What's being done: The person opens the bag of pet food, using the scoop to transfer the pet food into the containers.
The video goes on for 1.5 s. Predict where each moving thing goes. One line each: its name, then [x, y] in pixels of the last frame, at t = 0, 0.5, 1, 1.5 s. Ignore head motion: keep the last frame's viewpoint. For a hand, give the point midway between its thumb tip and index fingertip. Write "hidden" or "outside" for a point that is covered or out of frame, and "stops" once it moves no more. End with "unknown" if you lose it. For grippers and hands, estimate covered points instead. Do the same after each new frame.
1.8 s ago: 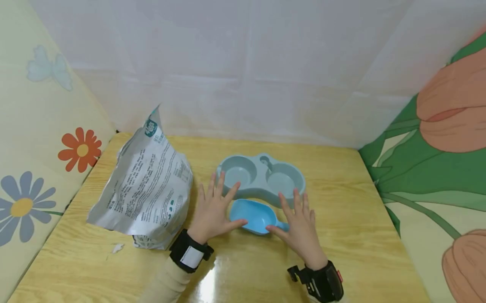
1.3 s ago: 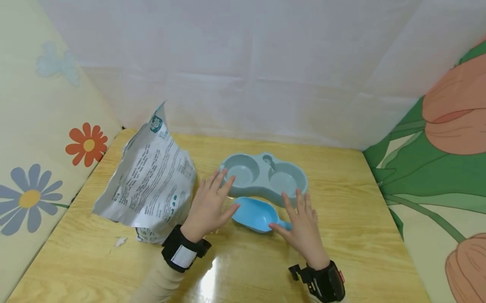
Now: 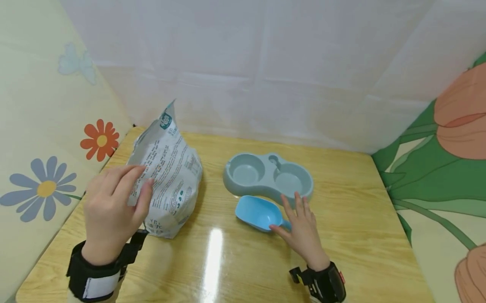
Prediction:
left hand: [155, 174] [134, 162] [143, 159] [148, 147]
right hand: [287, 213] [284, 211] [274, 210] [264, 208]

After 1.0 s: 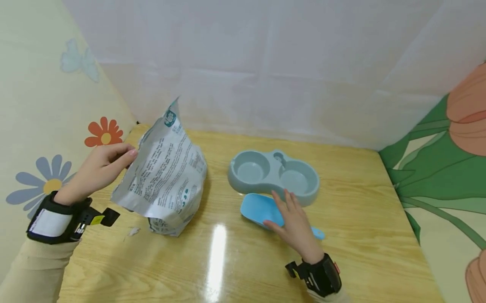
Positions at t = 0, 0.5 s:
left hand: [148, 157] [153, 146]
right hand: [280, 208] [270, 207]

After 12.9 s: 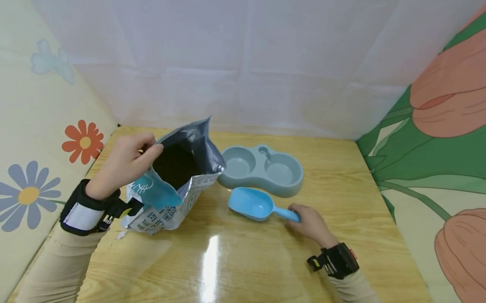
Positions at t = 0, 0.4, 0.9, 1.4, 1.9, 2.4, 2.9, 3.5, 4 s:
blue plastic scoop: [257, 206] [258, 205] [257, 206] [264, 199] [272, 187] [275, 178] [265, 167] [238, 158] [209, 153]
right hand: [297, 218] [297, 217] [293, 217] [300, 213] [311, 204] [316, 195] [310, 183] [290, 172] [264, 160]

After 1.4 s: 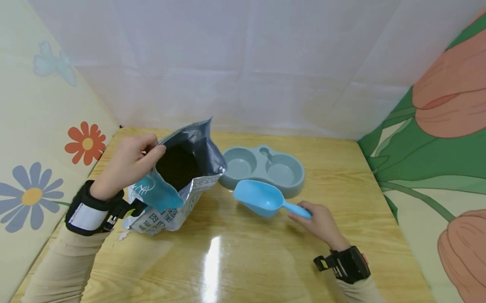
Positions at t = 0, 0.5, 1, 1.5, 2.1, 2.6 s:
blue plastic scoop: [266, 199] [274, 188] [276, 179] [266, 168] [239, 159] [210, 154]
right hand: [302, 214] [313, 205] [317, 197] [311, 184] [291, 173] [265, 161]

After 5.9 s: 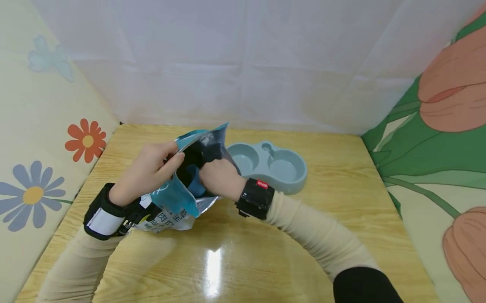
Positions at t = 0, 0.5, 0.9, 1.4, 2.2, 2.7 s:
blue plastic scoop: [195, 180] [192, 180] [188, 178] [187, 179] [191, 176] [193, 169]

